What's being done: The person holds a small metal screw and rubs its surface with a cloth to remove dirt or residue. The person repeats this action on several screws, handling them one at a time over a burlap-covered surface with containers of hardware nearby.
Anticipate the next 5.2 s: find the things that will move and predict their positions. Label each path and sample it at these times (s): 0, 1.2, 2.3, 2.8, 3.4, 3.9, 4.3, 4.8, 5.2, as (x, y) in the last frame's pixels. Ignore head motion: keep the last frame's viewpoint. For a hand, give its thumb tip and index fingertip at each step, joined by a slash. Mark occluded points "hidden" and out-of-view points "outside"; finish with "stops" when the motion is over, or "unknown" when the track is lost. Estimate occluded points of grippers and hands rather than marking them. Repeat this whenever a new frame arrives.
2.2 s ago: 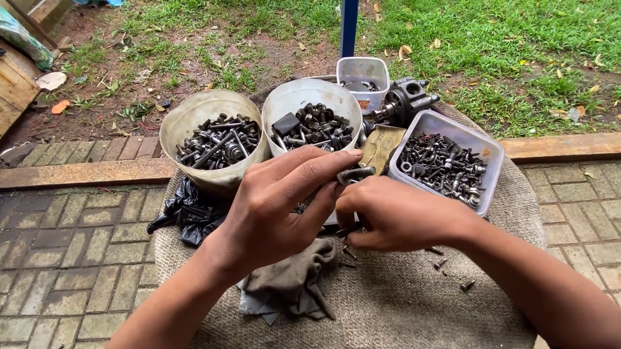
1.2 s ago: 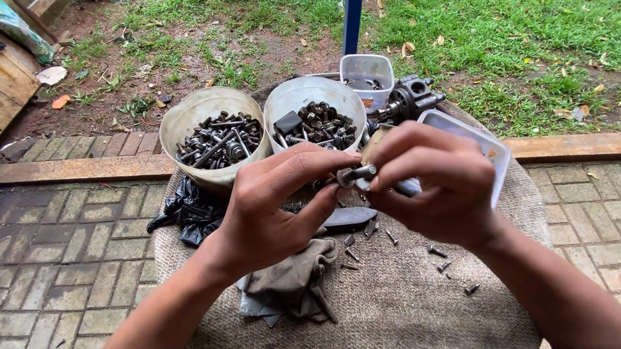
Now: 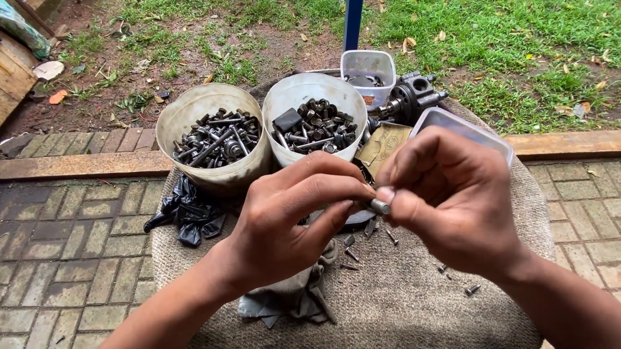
flanged metal screw: (378, 206) (375, 197) (359, 178) (334, 158) (351, 178) (352, 175) (353, 178) (358, 190) (367, 196)
small dark gray square pad: (349, 240) (349, 240) hidden hidden (364, 193) (366, 186) (365, 192) (364, 198) hidden
left hand: (354, 199)/(370, 192) (356, 201)/(370, 187) (343, 185)/(357, 167) (324, 171)/(329, 149) (337, 195)/(340, 164) (335, 190)/(333, 185) (337, 186)/(331, 179) (344, 194)/(357, 173) (345, 195)/(365, 186)
right hand: (377, 197)/(399, 184) (382, 189)/(409, 183) (358, 240)/(363, 244) (360, 217)/(352, 213) (357, 200)/(369, 181) (370, 200)/(375, 184) (371, 188)/(368, 176) (379, 197)/(376, 180) (374, 204)/(385, 188)

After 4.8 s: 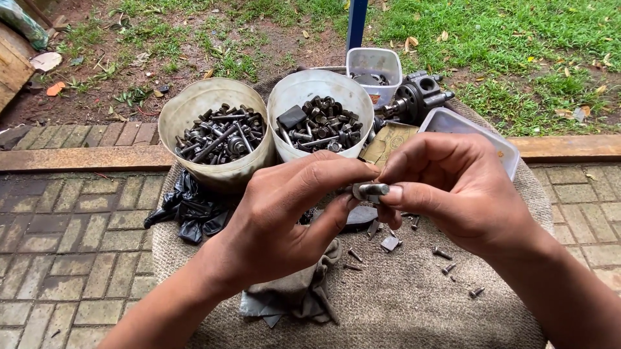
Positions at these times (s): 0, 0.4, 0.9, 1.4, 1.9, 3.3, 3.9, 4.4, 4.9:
flanged metal screw: (370, 190) (379, 197) (380, 201) (384, 206) (382, 200) (383, 207) (385, 204) (399, 211) (398, 203)
small dark gray square pad: (375, 199) hidden hidden hidden (397, 177) hidden (393, 194) (391, 189) hidden
left hand: (355, 194)/(370, 173) (357, 195)/(377, 186) (353, 201)/(378, 187) (357, 205)/(385, 192) (363, 208)/(380, 187) (365, 219)/(374, 187) (363, 207)/(378, 191) (359, 201)/(388, 200) (358, 194)/(389, 193)
right hand: (389, 198)/(386, 181) (385, 204)/(396, 189) (390, 203)/(404, 188) (387, 210)/(410, 194) (401, 175)/(422, 167) (396, 244)/(406, 211) (408, 208)/(402, 197) (395, 200)/(399, 182) (394, 203)/(397, 184)

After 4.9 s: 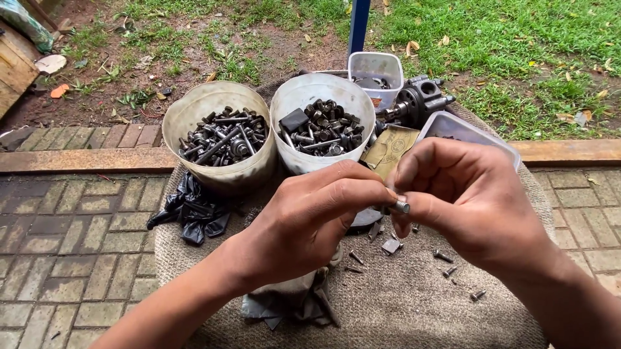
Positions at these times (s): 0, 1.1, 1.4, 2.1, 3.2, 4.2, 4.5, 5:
flanged metal screw: (399, 206) (403, 208) (404, 206) (407, 211) (399, 205) (369, 181) (370, 180) (369, 174)
left hand: (359, 196)/(390, 195) (364, 201)/(391, 197) (364, 200)/(392, 197) (368, 205)/(398, 199) (375, 208)/(396, 195) (370, 205)/(369, 201) (370, 208)/(368, 204) (365, 207)/(362, 196)
right hand: (394, 205)/(397, 187) (394, 210)/(415, 195) (406, 198)/(429, 176) (402, 200)/(425, 188) (394, 195)/(414, 190) (396, 209)/(388, 202) (399, 218)/(385, 205) (377, 205)/(386, 192)

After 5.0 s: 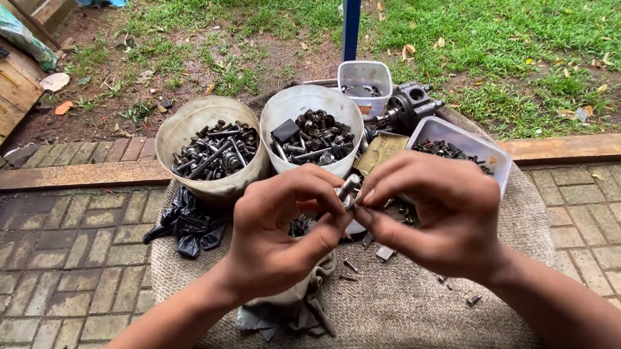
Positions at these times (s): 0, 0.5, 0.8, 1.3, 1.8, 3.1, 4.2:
flanged metal screw: (347, 187) (343, 180) (334, 166) (335, 177) (346, 205) (354, 214) (358, 205)
small dark gray square pad: (353, 202) (353, 195) (353, 189) (350, 195) (353, 216) hidden hidden
left hand: (344, 220)/(341, 209) (342, 208)/(333, 200) (337, 199)/(329, 189) (339, 202)/(324, 195) (342, 214)/(338, 219) (342, 204)/(346, 194) (347, 207)/(344, 207)
right hand: (358, 217)/(366, 204) (359, 207)/(356, 197) (359, 197)/(363, 201) (358, 201)/(360, 204) (362, 223)/(348, 195) (360, 219)/(363, 212) (363, 213)/(378, 213)

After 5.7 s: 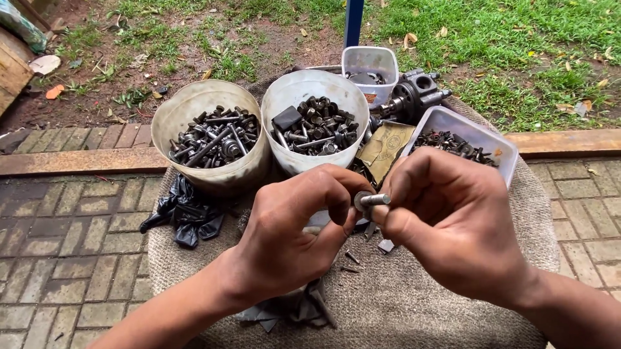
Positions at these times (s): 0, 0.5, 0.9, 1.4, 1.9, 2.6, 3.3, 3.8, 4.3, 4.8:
flanged metal screw: (372, 200) (376, 200) (379, 201) (373, 200) (372, 201) (369, 210) (366, 212) (368, 206) (370, 204) (358, 202)
left hand: (352, 211)/(343, 217) (358, 209)/(345, 222) (360, 207)/(344, 220) (359, 205)/(326, 222) (361, 201)/(318, 225) (361, 205)/(321, 226) (362, 211)/(319, 228) (365, 207)/(320, 223) (364, 214)/(324, 236) (360, 200)/(315, 216)
right hand: (371, 213)/(391, 207) (385, 201)/(408, 191) (385, 201)/(410, 191) (370, 212)/(405, 202) (379, 205)/(417, 194) (375, 211)/(418, 216) (372, 220)/(423, 227) (378, 204)/(432, 212) (377, 213)/(433, 219) (370, 202)/(424, 212)

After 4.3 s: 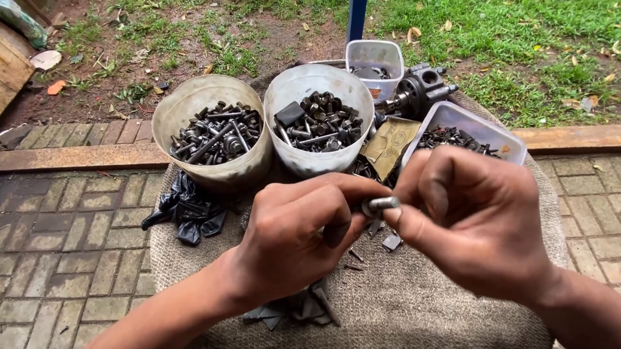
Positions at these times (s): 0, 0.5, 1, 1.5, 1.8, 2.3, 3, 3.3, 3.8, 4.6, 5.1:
flanged metal screw: (379, 205) (366, 201) (369, 210) (373, 240) (370, 248) (369, 245) (363, 211) (357, 196) (365, 201) (367, 197) (366, 188)
small dark gray square pad: hidden hidden (386, 183) (385, 202) (384, 214) (383, 238) (395, 204) (378, 203) hidden hidden hidden
left hand: (372, 214)/(332, 237) (368, 200)/(322, 217) (369, 206)/(356, 202) (367, 226)/(383, 217) (365, 226)/(383, 226) (365, 220)/(380, 221) (359, 198)/(367, 193) (357, 191)/(362, 182) (358, 188)/(359, 185) (362, 192)/(354, 181) (366, 192)/(355, 185)
right hand: (386, 214)/(444, 220) (378, 202)/(434, 213) (388, 187)/(407, 176) (407, 278)/(383, 258) (389, 275)/(389, 256) (389, 265)/(392, 241) (401, 211)/(405, 194) (385, 214)/(375, 199) (380, 211)/(377, 197) (382, 199)/(392, 189) (397, 186)/(385, 172)

